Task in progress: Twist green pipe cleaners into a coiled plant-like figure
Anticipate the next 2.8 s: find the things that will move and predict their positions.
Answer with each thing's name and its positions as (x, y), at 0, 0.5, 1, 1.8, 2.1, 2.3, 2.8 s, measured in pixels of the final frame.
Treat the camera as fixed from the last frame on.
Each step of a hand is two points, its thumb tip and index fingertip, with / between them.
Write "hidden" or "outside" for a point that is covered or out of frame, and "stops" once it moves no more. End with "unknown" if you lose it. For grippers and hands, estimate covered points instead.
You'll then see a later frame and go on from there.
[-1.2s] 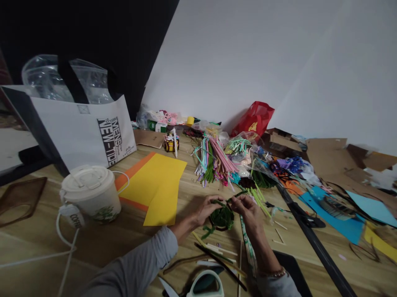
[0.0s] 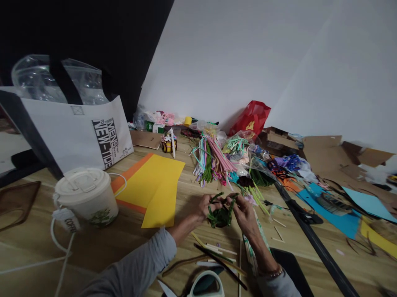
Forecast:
coiled green pipe cleaner figure: (220, 216) (217, 220) (218, 220) (214, 202) (219, 200) (224, 199) (231, 198)
right hand: (229, 201)/(228, 203) (232, 199)/(229, 199) (230, 201)/(227, 201) (228, 199)/(224, 194) (225, 202)/(224, 199) (231, 199)/(228, 201) (238, 197)/(234, 196)

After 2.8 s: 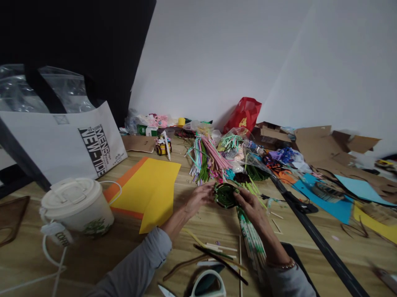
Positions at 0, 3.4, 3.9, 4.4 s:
coiled green pipe cleaner figure: (226, 196) (203, 184) stops
yellow pipe cleaner: (212, 252) hidden (203, 237) hidden
dark green pipe cleaner: (221, 262) hidden (224, 240) (220, 257)
brown pipe cleaner: (187, 262) (187, 262) (193, 236) (192, 249)
left hand: (214, 196)/(217, 185) (205, 182)/(206, 184) (205, 182)/(206, 182) (207, 185)/(208, 183)

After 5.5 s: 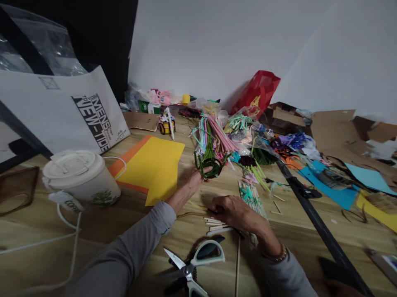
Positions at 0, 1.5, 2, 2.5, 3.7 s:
coiled green pipe cleaner figure: (211, 167) (207, 164) (207, 164) (206, 165) (197, 162)
yellow pipe cleaner: hidden (207, 212) (217, 214) hidden (211, 221)
brown pipe cleaner: (198, 214) hidden (200, 209) hidden (193, 221)
left hand: (213, 167)/(213, 168) (211, 164)/(211, 162) (210, 163)/(210, 163) (210, 164)/(209, 163) (201, 162)/(199, 161)

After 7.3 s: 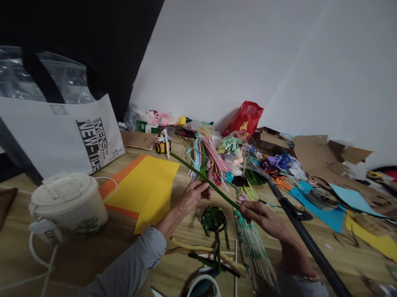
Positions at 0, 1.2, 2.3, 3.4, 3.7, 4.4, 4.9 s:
pair of long green pipe cleaners: (208, 181) (215, 193) (231, 202) (230, 197) (231, 197) (234, 195) (246, 199)
left hand: (209, 186)/(211, 185) (217, 196)/(219, 191) (220, 209)/(219, 213) (221, 206)/(218, 212) (222, 205)/(220, 213) (222, 205)/(218, 209) (219, 208)/(218, 213)
right hand: (240, 209)/(248, 221) (233, 193)/(227, 194) (250, 190)/(243, 193) (222, 204)/(218, 202) (223, 203)/(220, 203) (222, 202)/(220, 199) (225, 210)/(222, 204)

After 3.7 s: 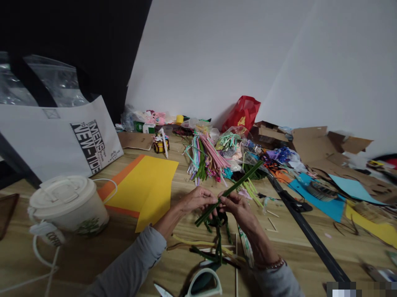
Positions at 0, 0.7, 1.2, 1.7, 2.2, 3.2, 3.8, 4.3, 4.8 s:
pair of long green pipe cleaners: (228, 192) (232, 190) (243, 194) (254, 200) (257, 209) (246, 192) (239, 196) (244, 200) (241, 188)
left hand: (220, 200)/(219, 208) (220, 201)/(217, 205) (217, 203)/(216, 209) (218, 204)/(216, 208) (219, 200)/(215, 203) (221, 203)/(223, 207) (217, 196)/(213, 200) (220, 199)/(217, 203) (221, 200)/(224, 204)
right hand: (221, 199)/(218, 199) (220, 198)/(218, 195) (222, 205)/(219, 199) (222, 206)/(222, 207) (225, 202)/(224, 204) (224, 197)/(226, 203) (224, 199)/(220, 193) (224, 200)/(219, 200) (224, 197)/(224, 197)

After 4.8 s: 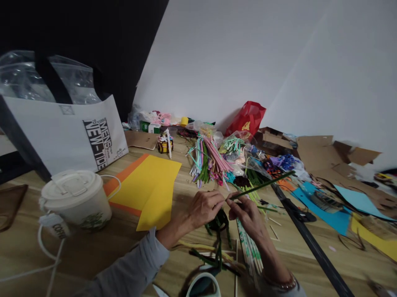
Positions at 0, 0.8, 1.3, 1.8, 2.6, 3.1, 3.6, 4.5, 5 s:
pair of long green pipe cleaners: (245, 193) (233, 192) (240, 202) (241, 198) (232, 193) (236, 195) (239, 192) (223, 187) (237, 199)
left hand: (224, 203)/(227, 208) (220, 198)/(214, 200) (222, 206)/(220, 208) (224, 202)/(221, 205) (221, 198)/(220, 201) (220, 205)/(219, 207) (224, 200)/(222, 205) (220, 193)/(216, 197) (225, 207)/(225, 212)
right hand: (227, 200)/(227, 200) (229, 201)/(228, 191) (227, 206)/(223, 202) (226, 203)/(225, 201) (226, 199)/(227, 191) (225, 206)/(222, 200) (226, 200)/(227, 204) (233, 196)/(233, 192) (229, 207)/(224, 202)

